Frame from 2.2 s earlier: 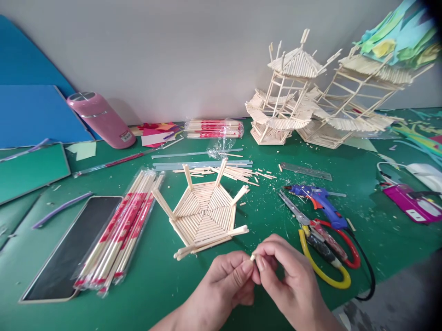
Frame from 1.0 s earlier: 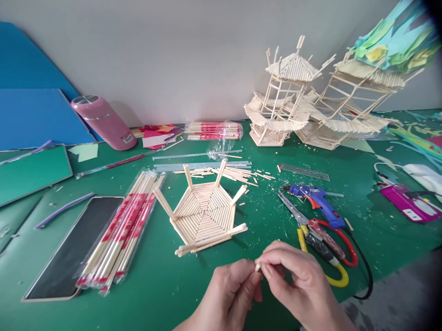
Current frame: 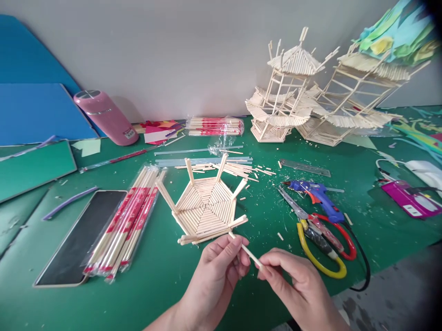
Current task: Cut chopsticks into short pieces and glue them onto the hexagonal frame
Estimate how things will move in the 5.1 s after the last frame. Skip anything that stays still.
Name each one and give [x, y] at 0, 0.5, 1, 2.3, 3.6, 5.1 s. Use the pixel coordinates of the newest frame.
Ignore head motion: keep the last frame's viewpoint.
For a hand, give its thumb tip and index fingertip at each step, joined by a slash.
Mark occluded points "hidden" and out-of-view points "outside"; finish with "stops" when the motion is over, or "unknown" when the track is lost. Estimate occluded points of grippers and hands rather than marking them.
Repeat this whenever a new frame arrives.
short chopstick piece: [247, 251] [258, 253] [264, 257] [255, 254] [269, 220] [272, 218]
scissors with red and yellow handles: [312, 227] [312, 227] [312, 227] [312, 240] hidden [318, 248]
left hand: [244, 239]/[250, 246] [258, 259]/[264, 267] [260, 263]/[265, 288] [278, 253]/[269, 260] [285, 213]/[282, 231] [292, 214]/[288, 230]
right hand: [265, 268]/[261, 276] [274, 257]/[265, 254] [274, 244]/[271, 257] [318, 257]/[320, 233] unknown

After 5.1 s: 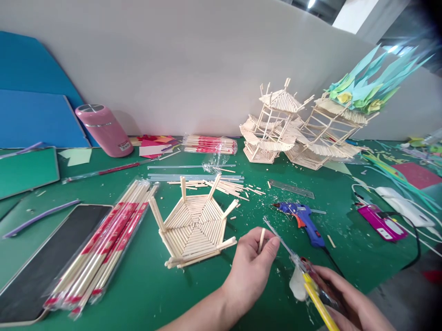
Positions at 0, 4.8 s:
short chopstick piece: [262, 240] [253, 280]
scissors with red and yellow handles: [305, 273] outside
left hand: [279, 236]/[277, 253] [259, 294]/[252, 321]
right hand: [318, 297]/[301, 268] outside/[283, 317]

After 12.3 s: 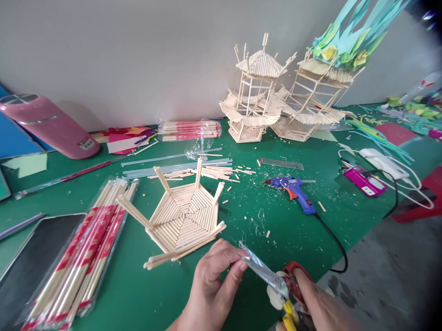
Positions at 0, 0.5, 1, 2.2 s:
short chopstick piece: [244, 258] [246, 264] [246, 264] [250, 272]
scissors with red and yellow handles: hidden [288, 294] [288, 296] [293, 218]
left hand: [243, 263]/[256, 261] [245, 268]/[256, 268] [244, 268]/[256, 269] [254, 287]/[254, 268]

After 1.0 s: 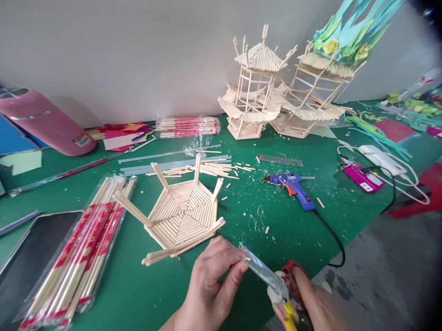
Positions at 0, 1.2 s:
scissors with red and yellow handles: [286, 290] [291, 214]
left hand: [243, 263]/[255, 264] [252, 281]/[252, 263]
right hand: [300, 312]/[282, 270] [301, 219]/[304, 207]

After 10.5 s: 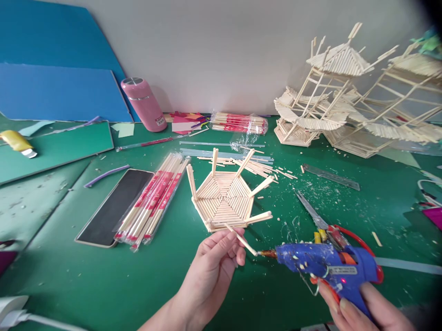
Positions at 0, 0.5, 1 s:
left hand: [237, 231]/[246, 233] [237, 230]/[244, 232] [240, 232]/[246, 242]

